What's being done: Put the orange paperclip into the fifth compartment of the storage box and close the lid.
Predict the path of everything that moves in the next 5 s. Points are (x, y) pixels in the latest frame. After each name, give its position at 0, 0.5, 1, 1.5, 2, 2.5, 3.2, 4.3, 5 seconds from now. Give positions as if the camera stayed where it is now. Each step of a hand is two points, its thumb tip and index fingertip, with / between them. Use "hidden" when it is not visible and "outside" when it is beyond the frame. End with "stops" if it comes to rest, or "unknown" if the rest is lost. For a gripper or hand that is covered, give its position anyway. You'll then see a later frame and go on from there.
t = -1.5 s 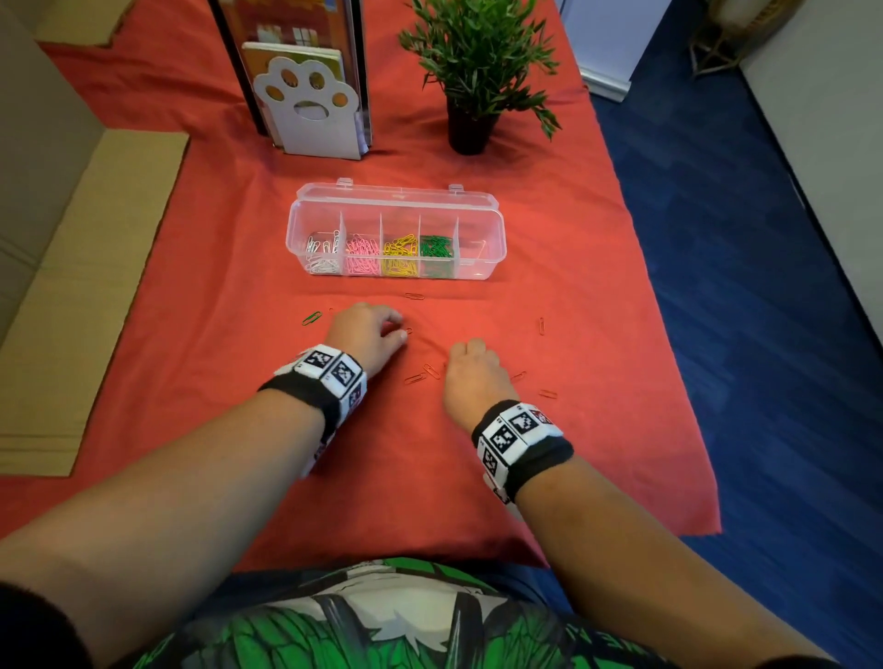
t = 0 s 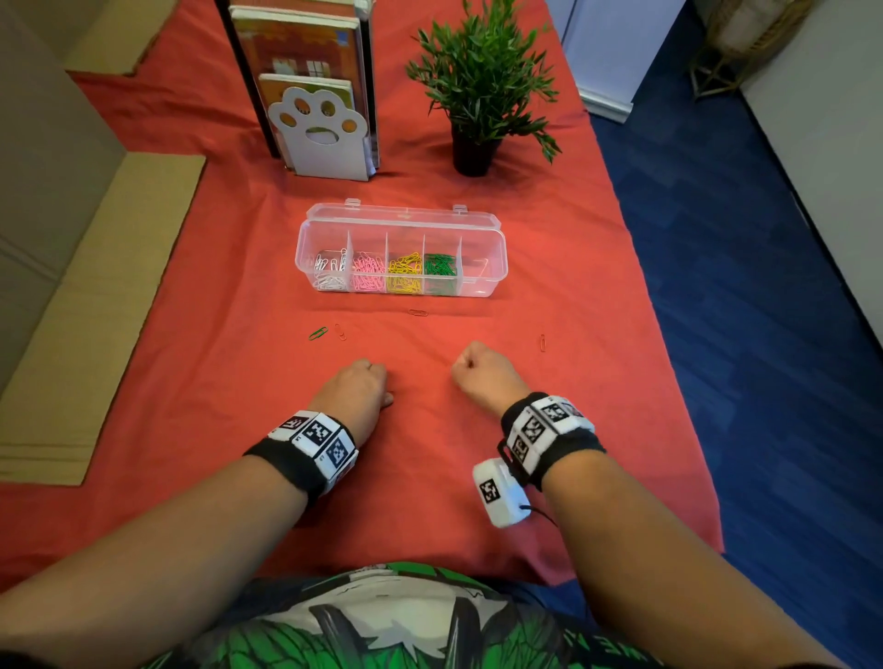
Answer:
bunch of orange paperclips: hidden (523, 336) (499, 300) (476, 266) stops
left hand: (391, 393)/(377, 383) (442, 274)/(458, 265) (444, 257)/(453, 244) (400, 375)/(407, 367) (447, 392)/(448, 385) (402, 363)/(422, 369) (339, 336)/(349, 317) (396, 311)/(410, 310) (418, 321)/(416, 304)
right hand: (460, 367)/(454, 370) (523, 315)/(518, 310) (538, 258)/(517, 249) (486, 321)/(469, 323) (492, 428)/(476, 423) (556, 408)/(557, 406) (554, 367)/(548, 362) (530, 360)/(526, 359) (511, 396)/(502, 391)

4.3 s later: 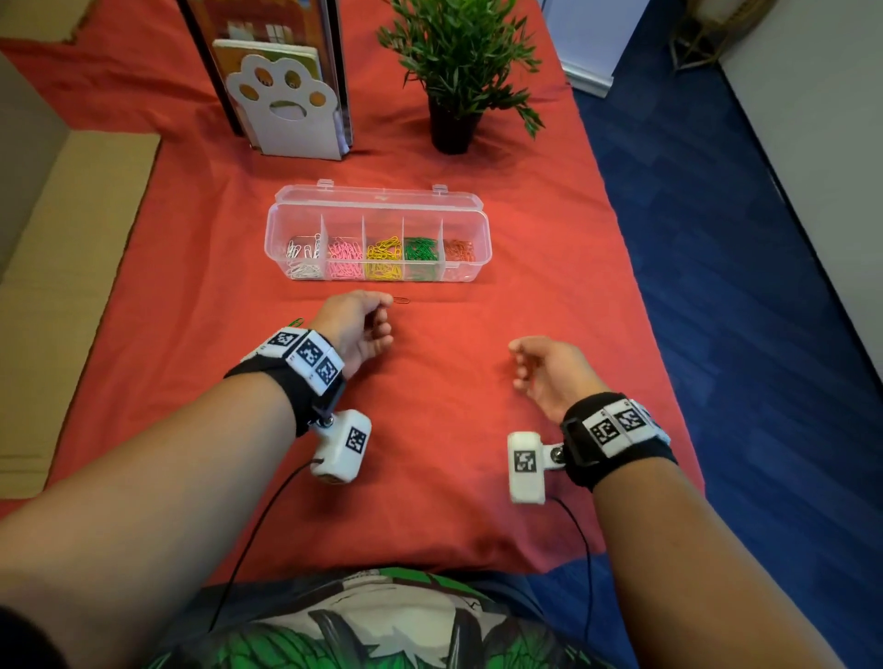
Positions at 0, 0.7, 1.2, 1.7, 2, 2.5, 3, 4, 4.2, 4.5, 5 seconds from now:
left hand: (376, 300)/(390, 299) (400, 309)/(397, 292) (449, 271)/(448, 273) (405, 258)/(416, 246) (291, 318)/(286, 300) (303, 323)/(295, 329) (418, 226)/(414, 229) (265, 235)/(273, 221) (265, 245)/(282, 216) (285, 244)/(281, 224) (284, 243)/(279, 227)
right hand: (517, 347)/(513, 346) (498, 385)/(488, 379) (524, 323)/(518, 309) (519, 260)/(501, 242) (465, 242)/(448, 226) (480, 259)/(487, 222) (496, 225)/(496, 208) (458, 253)/(450, 204) (450, 269)/(442, 225) (469, 266)/(441, 221) (312, 263)/(321, 205)

